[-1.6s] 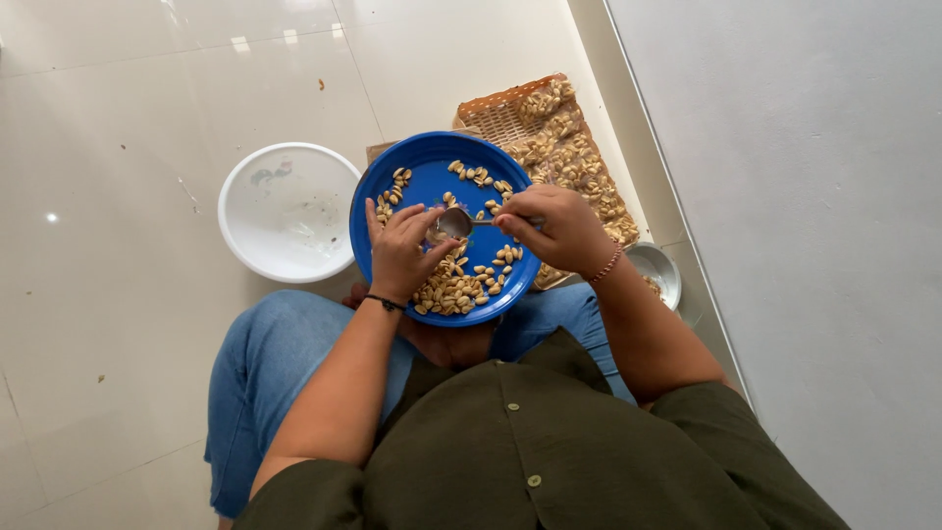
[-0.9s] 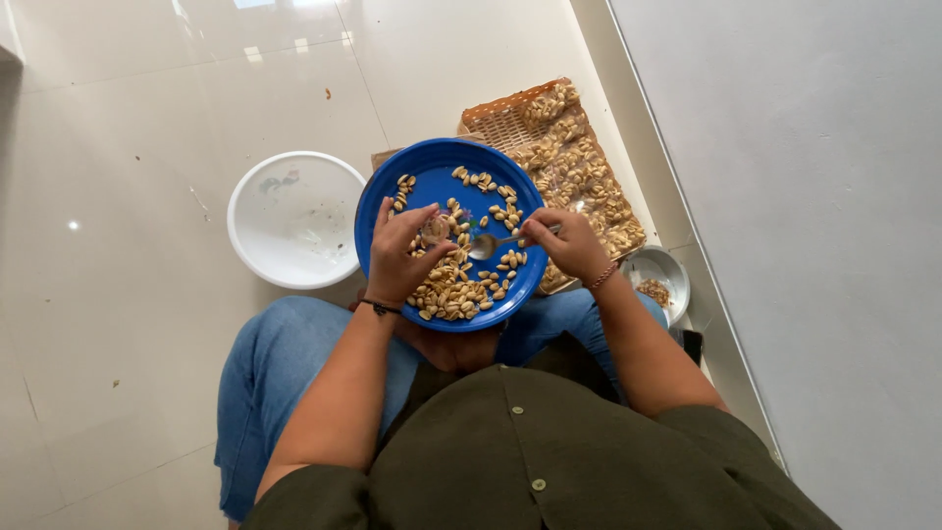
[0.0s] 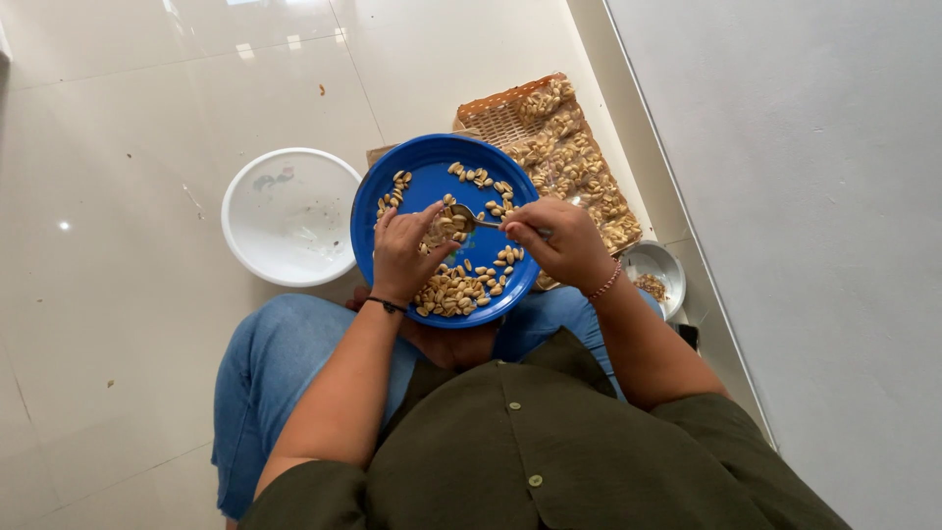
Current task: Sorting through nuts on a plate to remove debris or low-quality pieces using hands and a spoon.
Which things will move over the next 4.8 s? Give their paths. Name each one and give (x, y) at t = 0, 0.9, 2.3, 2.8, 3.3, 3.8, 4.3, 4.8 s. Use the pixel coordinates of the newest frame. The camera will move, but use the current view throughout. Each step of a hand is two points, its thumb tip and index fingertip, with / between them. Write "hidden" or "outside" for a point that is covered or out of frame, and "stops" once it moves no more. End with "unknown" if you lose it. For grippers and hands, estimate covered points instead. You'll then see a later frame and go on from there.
metal spoon: (490, 224) (510, 255) (495, 263) (502, 261) (509, 258) (549, 258) (502, 270) (519, 234)
small clear plastic bag: (437, 233) (407, 216) (451, 243) (445, 239) (420, 240) (410, 235) (412, 237) (419, 234)
left hand: (460, 243)/(440, 201) (436, 223)/(396, 180) (461, 258)/(464, 245) (462, 255)/(455, 249) (450, 239)/(431, 244) (438, 230)/(417, 237) stops
right hand: (511, 223)/(505, 227) (541, 252)/(539, 251) (457, 237)/(454, 242) (448, 258)/(445, 254) (547, 273)/(552, 249) (592, 209)/(578, 234) (531, 248)/(519, 254) (578, 213)/(559, 219)

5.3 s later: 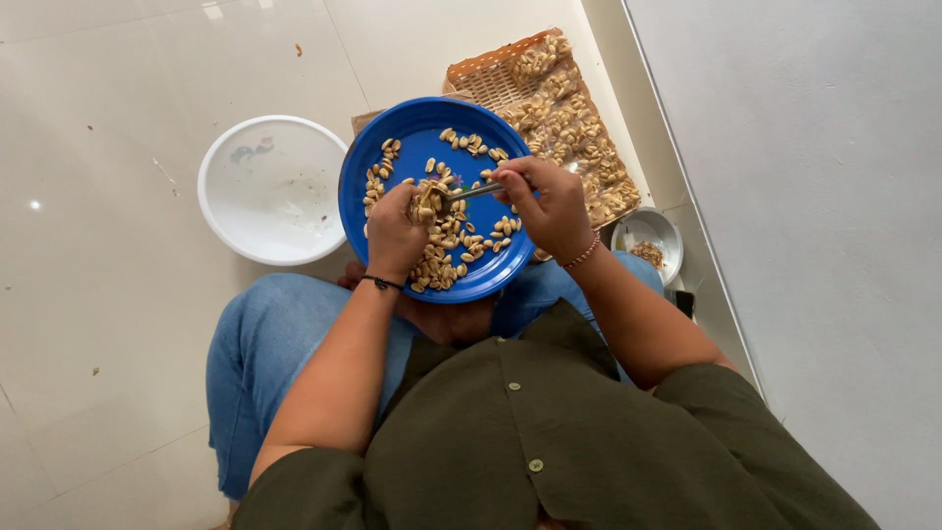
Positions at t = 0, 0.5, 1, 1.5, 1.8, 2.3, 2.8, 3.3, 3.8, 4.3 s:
metal spoon: (471, 191) (488, 180) (498, 226) (500, 218) (500, 218) (500, 218) (500, 218) (500, 218) (511, 227) (517, 231)
small clear plastic bag: (422, 206) (421, 210) (421, 207) (422, 209) (421, 206) (428, 216) (434, 220) (446, 226) (460, 239) (428, 230)
left hand: (433, 198)/(421, 208) (438, 204)/(426, 205) (437, 199)/(425, 198) (437, 202)/(426, 200) (439, 201)/(427, 199) (442, 215)/(438, 211) (447, 227)/(445, 221) (457, 241)/(460, 213) (480, 254)/(473, 236) (458, 233)/(438, 234)
right hand: (504, 170)/(497, 171) (532, 163)/(522, 170) (535, 205)/(536, 203) (448, 220)/(456, 234) (501, 268)/(512, 268) (441, 234)/(423, 214) (448, 229)/(433, 220) (460, 233)/(460, 235) (472, 239)/(470, 240) (533, 222)/(541, 200)

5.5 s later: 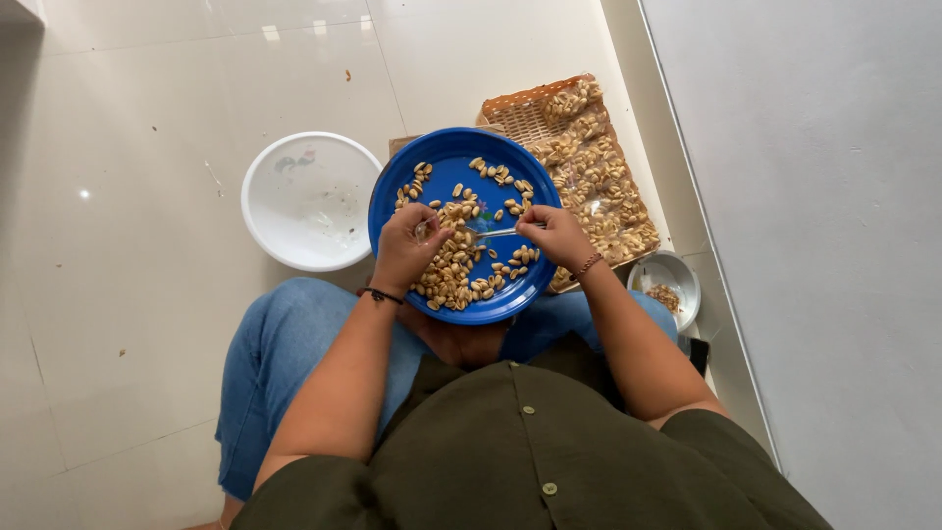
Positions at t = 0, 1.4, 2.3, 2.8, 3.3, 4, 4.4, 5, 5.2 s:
metal spoon: (495, 233) (530, 246) (537, 270) stops
small clear plastic bag: (425, 231) (432, 226) (496, 224) (504, 217) (505, 220) (500, 227) (494, 218) (493, 228) (495, 232)
left hand: (452, 230)/(434, 233) (464, 236)/(456, 221) (501, 245)/(496, 222) (505, 231)/(502, 218) (508, 232)/(510, 219) (499, 222)/(498, 218) (502, 216)/(495, 209) (496, 216)/(491, 210) (495, 220)/(494, 218)
right hand: (521, 229)/(519, 228) (560, 247)/(559, 245) (521, 216)/(522, 220) (519, 219)/(519, 213) (516, 226)/(510, 222) (512, 227)/(517, 226) (512, 215)/(512, 214) (505, 227)/(506, 220) (507, 228)/(508, 225)

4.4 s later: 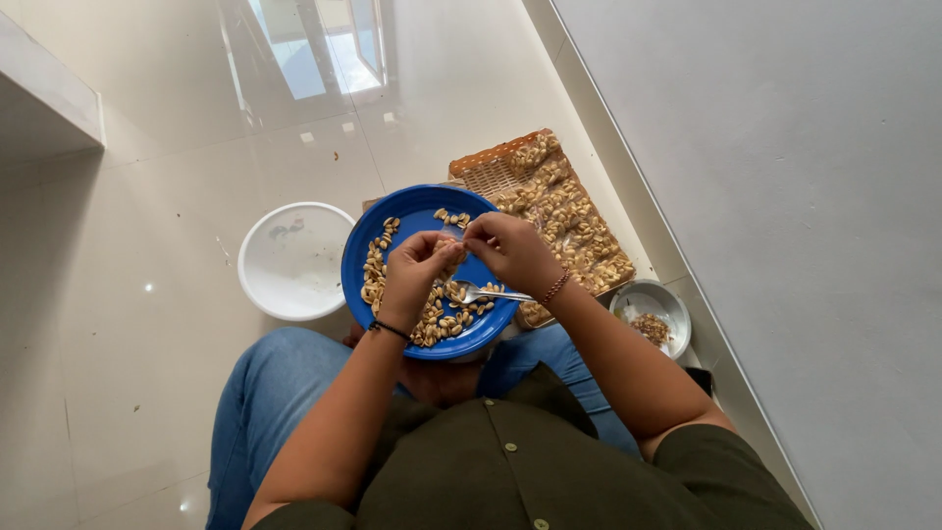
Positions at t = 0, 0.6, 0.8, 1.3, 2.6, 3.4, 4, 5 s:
small clear plastic bag: (452, 249) (453, 258) (456, 262) (461, 279) (482, 264) (481, 266) (467, 261) (526, 144)
left hand: (459, 246)/(453, 241) (455, 247)/(451, 242) (455, 251)/(454, 249) (460, 266)/(460, 263) (489, 274)/(485, 250) (482, 276)/(476, 253) (473, 272)/(473, 245) (413, 215)/(415, 199)
right hand: (468, 244)/(467, 243) (463, 256)/(464, 249) (466, 257)/(467, 255) (468, 275)/(469, 270) (491, 261)/(493, 262) (488, 276)/(491, 260) (464, 274)/(478, 264) (520, 150)/(531, 147)

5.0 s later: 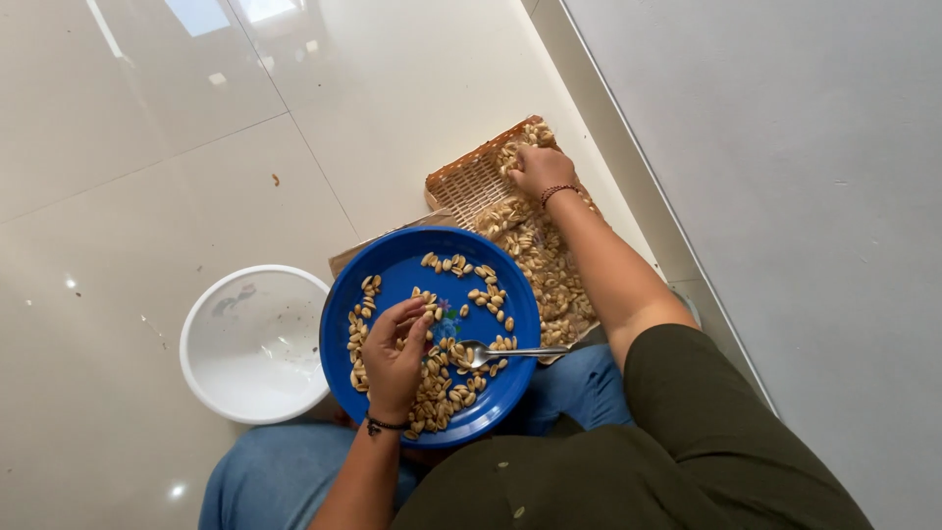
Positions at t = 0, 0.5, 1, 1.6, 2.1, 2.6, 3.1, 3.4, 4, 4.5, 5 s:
small clear plastic bag: (515, 159) (513, 158) (512, 178) stops
small clear plastic bag: hidden hidden hidden hidden hidden hidden hidden hidden (321, 370) (413, 376) (458, 374)
left hand: (423, 318)/(422, 298) (422, 320)/(421, 300) (192, 388)/(171, 378) (330, 356)/(308, 327) (338, 368)/(335, 350) (340, 379)/(334, 376) (332, 384)/(322, 381) (343, 381)/(331, 390) (311, 379)/(310, 374) (401, 392)/(404, 390) (449, 396)/(449, 386)
right hand: (513, 175)/(525, 170) (518, 172)/(533, 167) (595, 281)/(596, 277) (591, 315)/(592, 310) (599, 330)/(596, 329) outside outside outside (554, 413)/(546, 410) (474, 406)/(465, 350) (489, 357)/(474, 346)

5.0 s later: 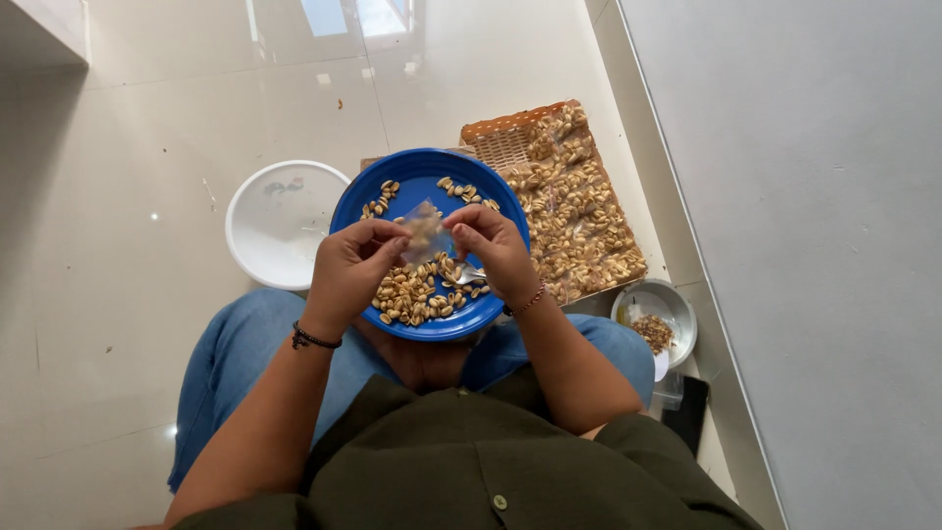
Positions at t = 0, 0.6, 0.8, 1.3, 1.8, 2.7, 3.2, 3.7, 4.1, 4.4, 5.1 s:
small clear plastic bag: (422, 233) (425, 243) (446, 228) (441, 225) (444, 225) (455, 214) (450, 212) (428, 237) (430, 251) (429, 255) (426, 257)
left hand: (407, 244)/(410, 235) (395, 249)/(397, 246) (237, 270)/(237, 286) (170, 426)/(169, 482) (175, 420)/(171, 465) (370, 268)/(376, 244) (423, 231)/(428, 232) (426, 239)/(427, 245) (423, 243)/(423, 249) (427, 253)/(425, 262) (424, 263)/(428, 226)
right hand: (455, 228)/(445, 219) (448, 224)/(443, 233) (471, 211)/(464, 216) (468, 212)/(462, 213) (468, 213)/(464, 214) (482, 202)/(471, 205) (463, 207)/(474, 187) (419, 256)/(428, 237) (437, 236)/(438, 241) (434, 244)/(422, 242) (433, 252)/(428, 254)

